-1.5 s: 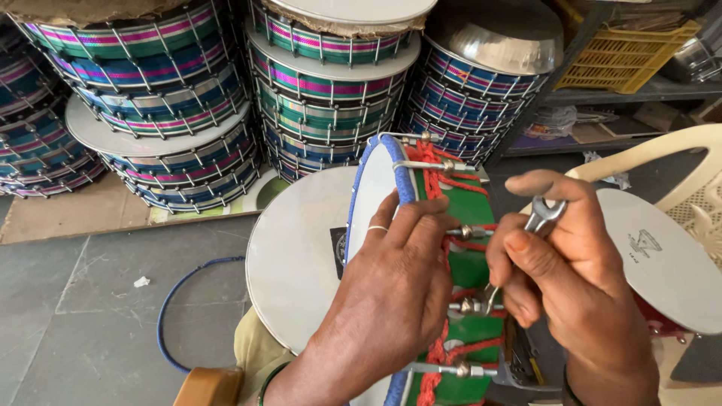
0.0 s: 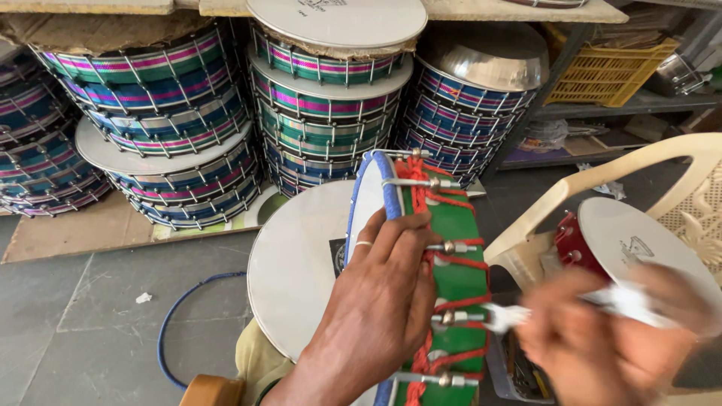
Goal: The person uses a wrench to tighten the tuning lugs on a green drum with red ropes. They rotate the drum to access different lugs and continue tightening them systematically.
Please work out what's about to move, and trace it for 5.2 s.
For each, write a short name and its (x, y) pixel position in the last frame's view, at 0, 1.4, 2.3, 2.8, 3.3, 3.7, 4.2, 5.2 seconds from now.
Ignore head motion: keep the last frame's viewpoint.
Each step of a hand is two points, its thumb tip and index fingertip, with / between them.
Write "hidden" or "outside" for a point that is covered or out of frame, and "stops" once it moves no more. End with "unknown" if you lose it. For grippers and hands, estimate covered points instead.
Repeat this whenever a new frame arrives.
steel wrench: (570, 309) (545, 234) (543, 222) (501, 249) (555, 261) (520, 334) (518, 299) (503, 258)
left hand: (425, 274)/(433, 240) (407, 306)/(419, 277) (405, 310)/(424, 275) (414, 323)/(430, 280) (412, 315)/(431, 280) (410, 319)/(429, 280) (413, 324)/(428, 285) (419, 329)/(435, 286)
right hand: (571, 302)/(607, 248) (563, 221)/(581, 192) (550, 206)/(571, 168) (505, 246)/(517, 207) (560, 258)/(607, 217) (498, 322)/(491, 319) (501, 298)/(491, 288) (504, 245)/(517, 195)

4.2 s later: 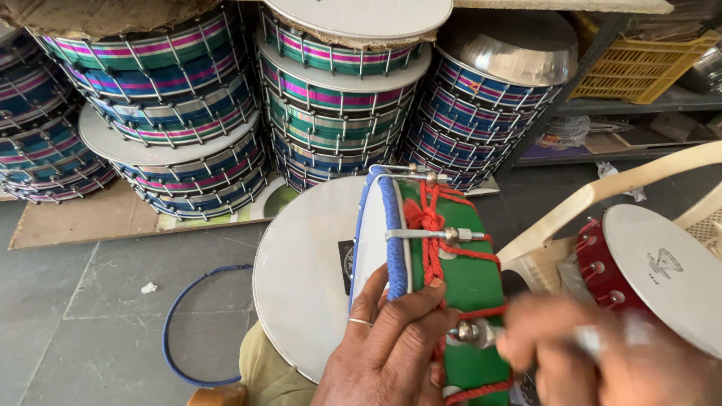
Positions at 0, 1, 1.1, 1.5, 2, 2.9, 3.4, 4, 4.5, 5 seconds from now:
green drum with red ropes: (429, 299) (435, 310) (434, 310) (438, 313) (438, 309) (444, 318) stops
steel wrench: (551, 339) (538, 300) (511, 272) (578, 308) (519, 267) (573, 373) (497, 264) (542, 291) (576, 322) (498, 267)
left hand: (430, 357)/(447, 318) (436, 366)/(456, 321) (433, 363)/(456, 320) (431, 353)/(449, 312) (432, 359)/(452, 311) (438, 360)/(442, 297) (436, 359)/(449, 315) (435, 371)/(457, 325) (434, 360)/(429, 285) (434, 370)/(453, 322)
right hand: (530, 335)/(519, 324) (540, 285)/(558, 229) (514, 247)/(503, 197) (587, 297)/(645, 238) (514, 248)/(520, 177) (550, 370)/(609, 355) (489, 228)/(467, 195) (535, 275)/(552, 214) (575, 318)/(618, 263) (495, 235)/(477, 196)

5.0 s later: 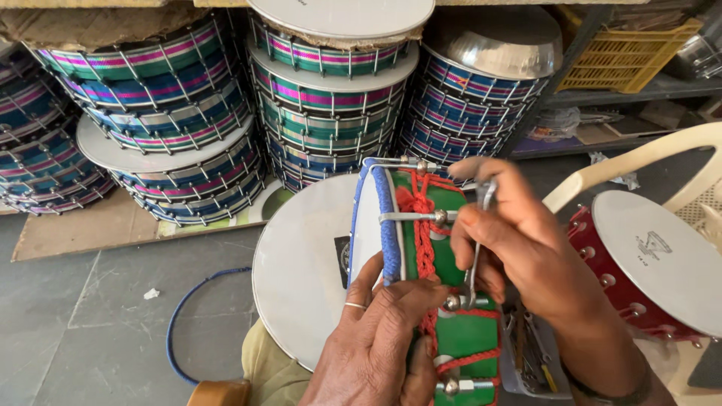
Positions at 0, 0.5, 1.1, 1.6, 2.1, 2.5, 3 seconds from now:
steel wrench: (477, 241) (556, 276) (474, 236) (524, 313) (476, 231) (529, 304) (491, 229)
left hand: (421, 338)/(435, 291) (414, 330)/(422, 278) (417, 333)/(429, 285) (417, 341)/(427, 284) (426, 331)/(435, 278) (422, 333)/(432, 277) (432, 325)/(441, 272)
right hand: (473, 212)/(456, 178) (574, 264)/(607, 200) (464, 208)/(452, 173) (522, 313)/(542, 291) (468, 196)/(450, 165) (524, 297)/(536, 268) (490, 206)/(481, 163)

